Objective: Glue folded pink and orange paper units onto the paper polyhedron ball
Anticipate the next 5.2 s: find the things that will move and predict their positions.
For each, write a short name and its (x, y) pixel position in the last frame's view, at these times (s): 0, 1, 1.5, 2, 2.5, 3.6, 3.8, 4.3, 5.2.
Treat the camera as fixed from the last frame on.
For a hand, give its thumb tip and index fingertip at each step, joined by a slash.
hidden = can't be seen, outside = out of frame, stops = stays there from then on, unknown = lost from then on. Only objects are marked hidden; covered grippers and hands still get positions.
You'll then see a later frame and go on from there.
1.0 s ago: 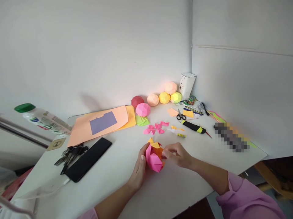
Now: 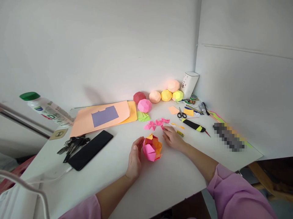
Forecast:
glue bottle with yellow label: (179, 133) (179, 133) (177, 127) (178, 144) (171, 153) (172, 155) (173, 156) (171, 153) (168, 148)
folded pink paper unit: (163, 127) (165, 172) (166, 178) (160, 174) stops
left hand: (135, 145)/(142, 138) (167, 181)/(172, 184) (170, 182)/(169, 189) (165, 174)/(164, 180) (165, 173)/(166, 179) stops
right hand: (163, 134)/(160, 133) (172, 161)/(172, 166) (180, 130)/(178, 124) (187, 147)/(176, 137) (177, 163)/(169, 150) (178, 168)/(169, 153) (179, 171)/(169, 154) (177, 163)/(169, 151) (170, 142)/(167, 145)

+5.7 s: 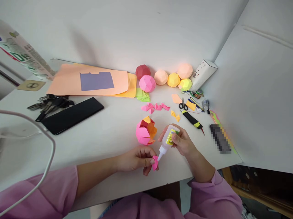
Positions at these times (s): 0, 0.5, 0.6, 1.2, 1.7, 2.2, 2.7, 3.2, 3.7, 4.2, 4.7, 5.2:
pink and orange paper polyhedron ball: (146, 131) (146, 131) (146, 131) (146, 131) (146, 131) (146, 131) (152, 138) (151, 140) (153, 143) stops
glue bottle with yellow label: (168, 139) (167, 138) (168, 138) (172, 117) (176, 116) stops
folded pink paper unit: (155, 162) (155, 163) (155, 163) (158, 166) (156, 154) (162, 133) (161, 135) (166, 137) (165, 137) (164, 137) (164, 139) (158, 138)
left hand: (156, 162)/(155, 165) (156, 162)/(155, 165) (156, 161)/(156, 165) (156, 167)/(156, 170) (153, 157)/(158, 161) (147, 144)/(142, 125) (143, 137)/(149, 123) (151, 162)/(150, 122) (154, 165)/(148, 123) (153, 167)/(149, 126) (153, 160)/(152, 126) (155, 158)/(152, 127)
right hand: (172, 133)/(166, 134) (170, 129)/(165, 134) (172, 127)/(165, 133) (171, 122)/(173, 122) (162, 158)/(159, 155) (165, 134)/(163, 134) (163, 130)/(163, 134) (167, 131)/(166, 136) (167, 131)/(165, 135) (166, 132)/(164, 136) (167, 136)/(166, 138) (162, 138)/(159, 139)

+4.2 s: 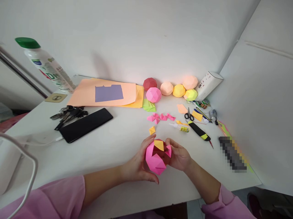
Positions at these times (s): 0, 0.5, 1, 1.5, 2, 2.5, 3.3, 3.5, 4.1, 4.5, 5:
folded pink paper unit: (168, 151) (169, 153) (163, 152) (163, 155) (162, 154) (163, 153) (163, 154) stops
left hand: (158, 183)/(154, 138) (158, 175)/(157, 138) (159, 173)/(157, 139) (158, 166)/(155, 139) (159, 165)/(155, 138) (158, 167)/(156, 139) (159, 168)/(157, 139) (158, 171)/(157, 139) (156, 162)/(158, 140) stops
right hand: (171, 146)/(169, 149) (172, 150)/(171, 151) (167, 151)/(164, 152) (164, 149)/(163, 154) (160, 148)/(162, 154) (161, 148)/(159, 148) (162, 148)/(160, 150) (162, 148)/(162, 152) stops

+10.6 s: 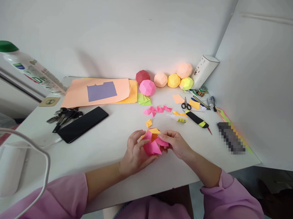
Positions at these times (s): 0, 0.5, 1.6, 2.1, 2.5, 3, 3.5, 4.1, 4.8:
folded pink paper unit: (162, 142) (160, 144) (155, 148) (155, 150) (157, 147) stops
left hand: (155, 153)/(152, 140) (153, 153)/(153, 141) (143, 149)/(150, 142) (146, 146)/(150, 145) (145, 145)/(151, 146) (146, 145)/(151, 146) (146, 145)/(151, 146) (147, 146)/(153, 146) (149, 148)/(154, 148)
right hand: (159, 135)/(163, 142) (157, 137)/(159, 142) (153, 143)/(158, 147) (154, 143)/(155, 147) (157, 141)/(157, 143) (158, 139)/(157, 142) (158, 139)/(156, 143) (156, 139)/(154, 142) (155, 140)/(157, 148)

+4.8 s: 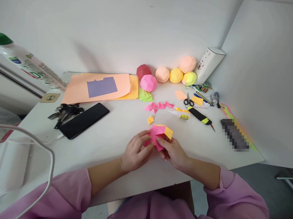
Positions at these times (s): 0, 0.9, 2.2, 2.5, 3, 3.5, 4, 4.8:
pink and orange paper polyhedron ball: (159, 137) (159, 154) (157, 152) (156, 151) (156, 151) (156, 151) (157, 154) (156, 154)
folded pink paper unit: (158, 143) (165, 155) (167, 152) (168, 153) (168, 153) (168, 153) (166, 151) (163, 148)
left hand: (151, 145)/(156, 145) (153, 170)/(161, 134) (156, 170)/(158, 135) (156, 170)/(156, 134) (155, 171)/(156, 135) (156, 170)/(157, 135) (156, 172)/(161, 138) (155, 166)/(162, 137)
right hand: (157, 137)/(159, 145) (162, 157)/(162, 154) (162, 153)/(164, 154) (162, 152)/(168, 156) (162, 151)/(166, 154) (163, 152)/(166, 157) (160, 153)/(162, 153) (161, 150)/(166, 143)

